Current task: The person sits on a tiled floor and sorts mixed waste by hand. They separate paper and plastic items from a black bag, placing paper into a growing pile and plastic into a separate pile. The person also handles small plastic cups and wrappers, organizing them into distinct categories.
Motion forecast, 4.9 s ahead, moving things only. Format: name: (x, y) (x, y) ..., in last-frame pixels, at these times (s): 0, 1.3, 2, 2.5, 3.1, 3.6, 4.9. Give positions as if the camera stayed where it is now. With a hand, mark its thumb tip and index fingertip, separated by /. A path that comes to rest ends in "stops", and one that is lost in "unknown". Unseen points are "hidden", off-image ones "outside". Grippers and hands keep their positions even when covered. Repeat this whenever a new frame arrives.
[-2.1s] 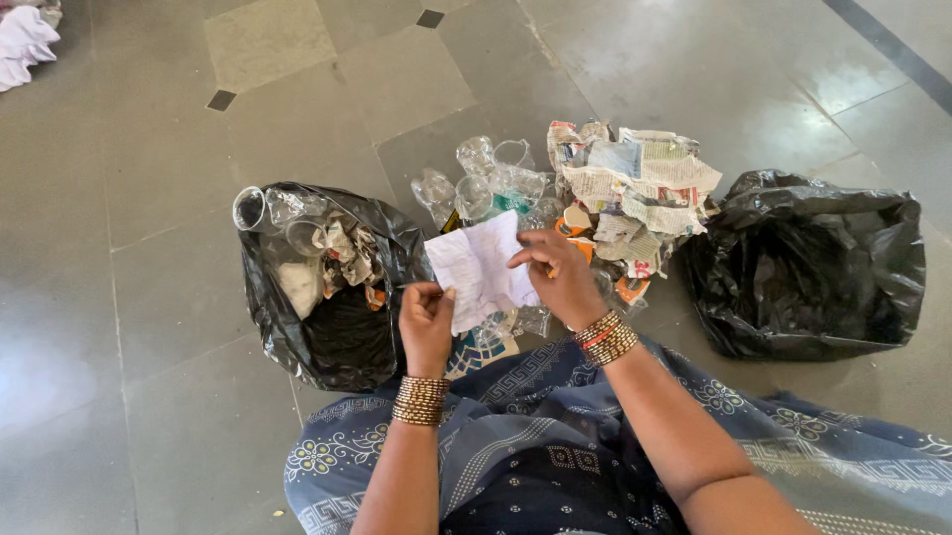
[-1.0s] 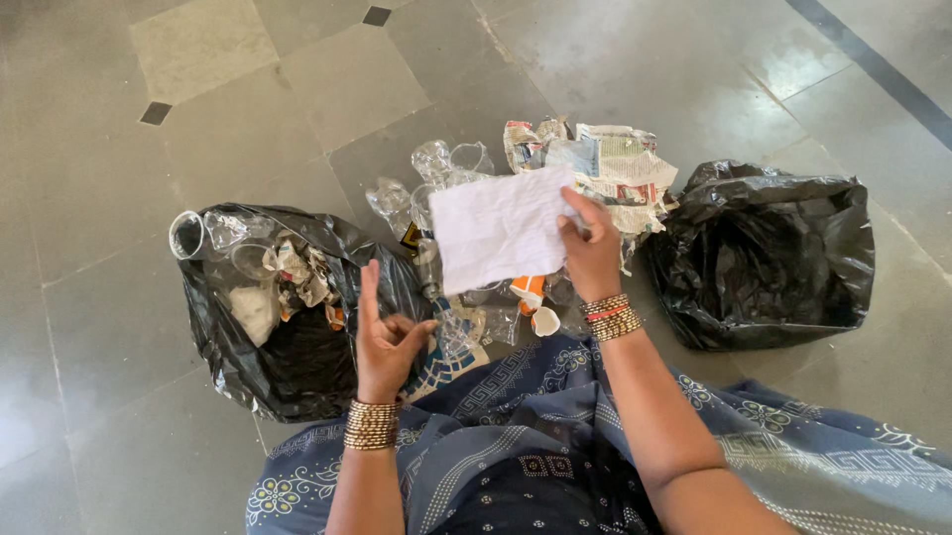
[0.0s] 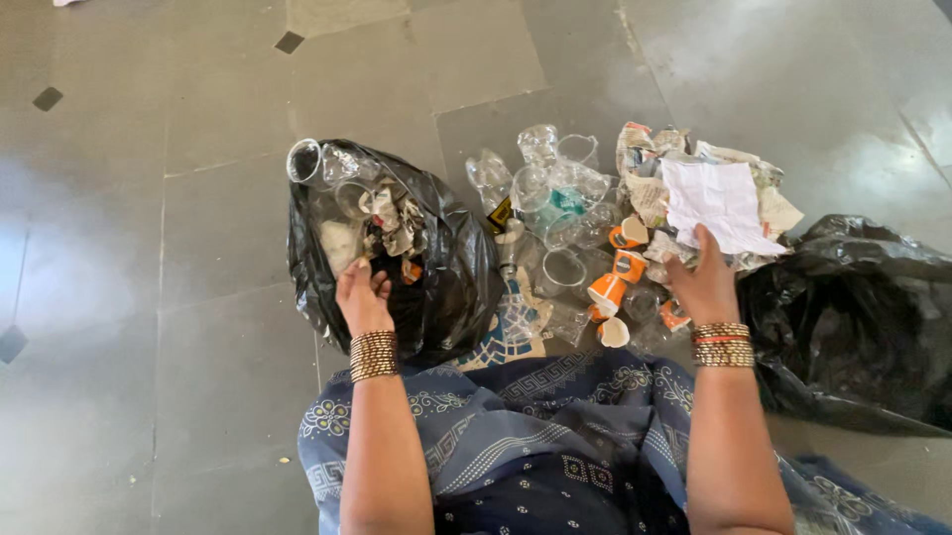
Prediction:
newspaper scrap with dark photo: (359, 267) (533, 277) (532, 277) (546, 272) (512, 280) (532, 258) (588, 228)
left hand: (360, 261)/(362, 259) (514, 279)/(516, 267) (526, 276)/(521, 268) (532, 283)/(529, 265) (471, 262)/(484, 256) (505, 270)/(497, 272) (525, 297)/(497, 230)
right hand: (667, 255)/(704, 222) (556, 266)/(547, 257) (552, 269)/(554, 270) (566, 259)/(572, 253) (542, 291)/(551, 261) (530, 288)/(536, 278) (656, 237)/(654, 206)

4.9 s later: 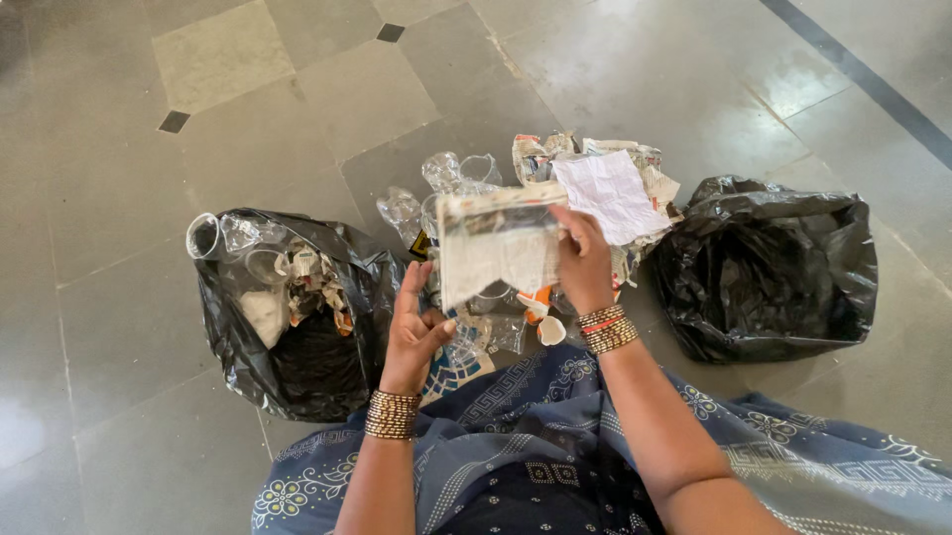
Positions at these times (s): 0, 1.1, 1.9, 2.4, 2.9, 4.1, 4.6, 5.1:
newspaper scrap with dark photo: (498, 241) (585, 199) (598, 203) stops
newspaper scrap with red stripe: (297, 265) (297, 265) (321, 262) (325, 303) (433, 315) (450, 314) (446, 305) (454, 292)
left hand: (452, 322)/(413, 264) (273, 318)/(286, 312) (307, 286)/(312, 271) (321, 310)/(307, 309) (395, 305)/(392, 296) (446, 307)/(441, 308) (448, 311)/(429, 297) (436, 303)/(436, 304)
right hand: (563, 235)/(552, 207) (636, 206)/(659, 174) (558, 244)/(559, 195) (505, 280)/(495, 227) (445, 286)/(432, 276) (459, 320)/(466, 310) (464, 309)/(469, 302) (486, 289)/(489, 287)

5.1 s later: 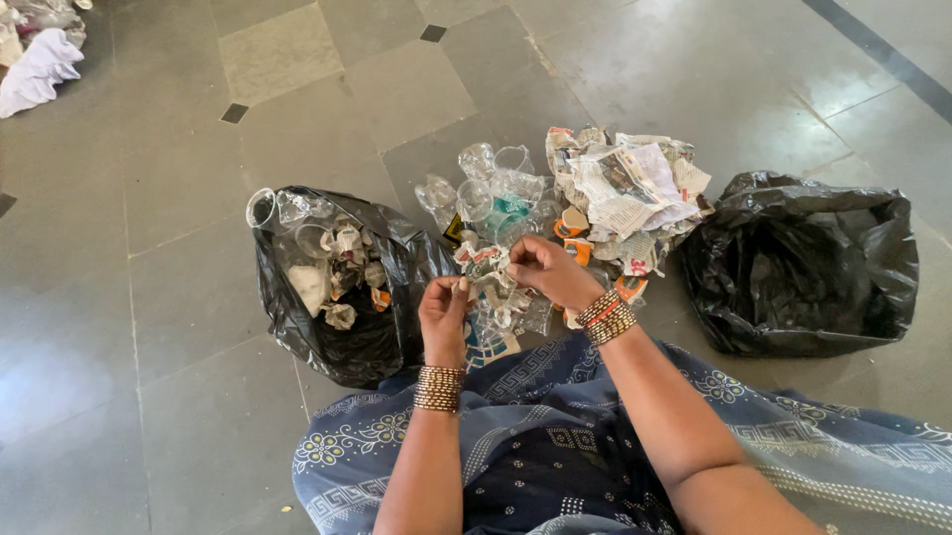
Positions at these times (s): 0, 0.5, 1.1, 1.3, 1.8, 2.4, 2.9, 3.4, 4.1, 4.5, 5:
newspaper scrap with red stripe: (482, 266) (482, 254) (485, 257) (493, 258) (637, 154) (638, 165) (638, 206) stops
small newspaper scrap: (504, 315) (504, 315) (504, 315) (504, 315) (504, 315) (504, 315) (504, 315) (487, 302) (458, 281) (475, 286) (473, 298)
left hand: (464, 281)/(464, 282) (448, 289)/(459, 278) (463, 297)/(424, 244) (461, 300)/(427, 241) (461, 285)/(441, 245) (459, 282)/(459, 258) (469, 278)/(470, 271) (510, 305)/(488, 293) (460, 287)/(448, 288) (464, 283)/(447, 278) (452, 292)/(448, 281)
right hand: (511, 269)/(515, 267) (531, 251)/(528, 247) (526, 254)/(516, 239) (532, 253)/(515, 223) (637, 204)/(667, 171) (616, 192)/(630, 158) (581, 235)/(588, 203) (590, 216)/(603, 176) (470, 286)/(480, 272) (482, 283)/(489, 276) (480, 318)/(463, 273)

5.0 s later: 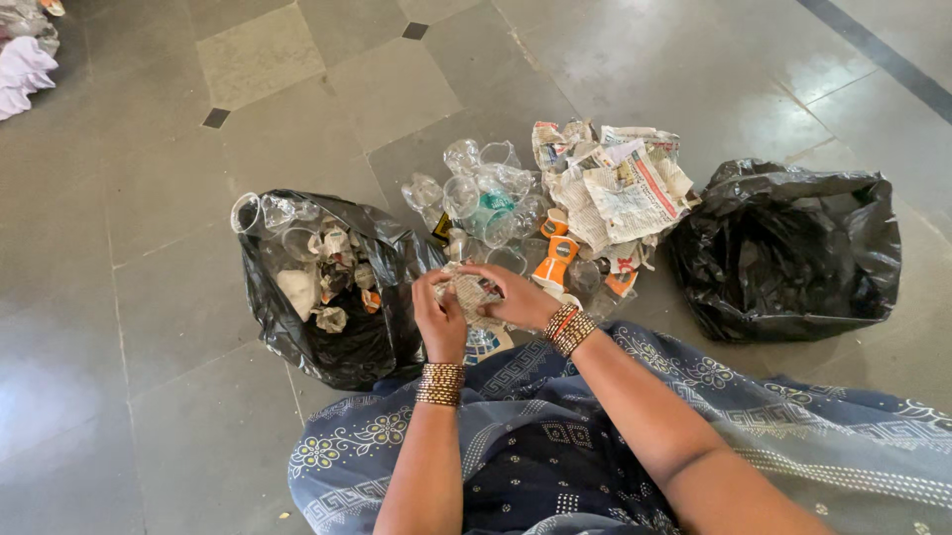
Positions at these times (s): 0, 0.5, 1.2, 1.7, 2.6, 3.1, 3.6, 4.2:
small newspaper scrap: (472, 293) (483, 268) (569, 200) (588, 198) stops
newspaper scrap with yellow and red ad: (330, 318) (330, 318) (330, 318) (330, 318) (334, 327) (423, 290) (480, 271) (452, 270)
left hand: (450, 288)/(445, 277) (478, 299)/(461, 258) (460, 290)/(437, 256) (434, 279)/(432, 260) (369, 311)/(344, 314) (408, 277)/(403, 270) (484, 286)/(469, 277) (415, 280)/(423, 280)
right hand: (480, 313)/(460, 269) (491, 298)/(482, 236) (556, 225)/(598, 178) (608, 214)/(618, 186) (578, 225)/(571, 214) (490, 281)/(481, 270) (489, 275)/(487, 265) (512, 263)/(507, 258)

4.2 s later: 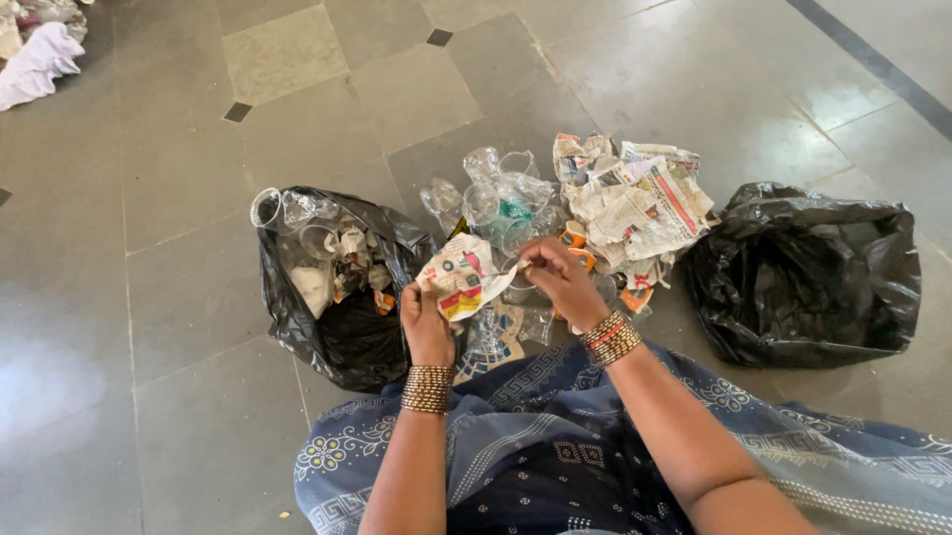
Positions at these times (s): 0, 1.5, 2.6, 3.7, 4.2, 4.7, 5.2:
newspaper scrap with yellow and red ad: (466, 276) (517, 252) (624, 175) (630, 192) stops
crushed orange paper cup: (384, 302) (384, 302) (384, 302) (399, 313) (428, 329) (454, 344) (462, 345)
left hand: (427, 284)/(435, 285) (415, 275)/(421, 282) (343, 291)/(353, 295) (420, 303)/(418, 300) (507, 359)/(505, 322) (477, 348)/(467, 301) (484, 347)/(476, 314)
right hand: (527, 274)/(522, 269) (566, 221)/(569, 211) (598, 213)/(617, 185) (619, 394)/(596, 368) (619, 294)/(614, 288) (545, 343)/(573, 337) (481, 364)/(485, 360)

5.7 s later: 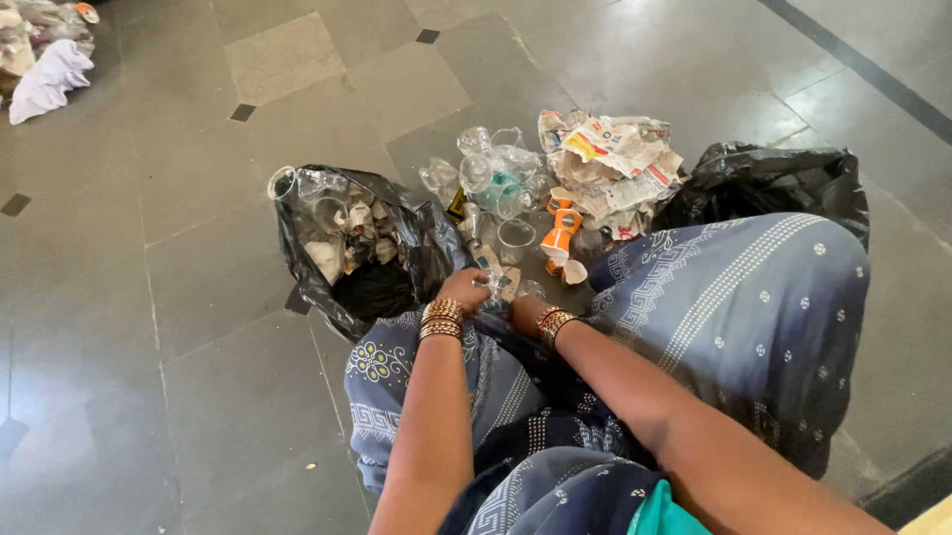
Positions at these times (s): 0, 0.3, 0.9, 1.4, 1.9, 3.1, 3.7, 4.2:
crushed orange paper cup: hidden hidden hidden hidden (523, 256) (523, 225) stops
left hand: (488, 292)/(486, 283) (512, 282)/(506, 270) (526, 276)/(513, 252) (531, 265)/(514, 247) (547, 251)/(534, 236) (523, 233)/(522, 212) (525, 232)/(519, 212) (501, 231)/(509, 220)
right hand: (503, 320)/(513, 323) (517, 323)/(515, 317) (503, 345)/(497, 347) (422, 298)/(419, 284) (499, 350)/(503, 345) (542, 218)/(545, 219) (530, 225)/(531, 222) (520, 240)/(522, 232)

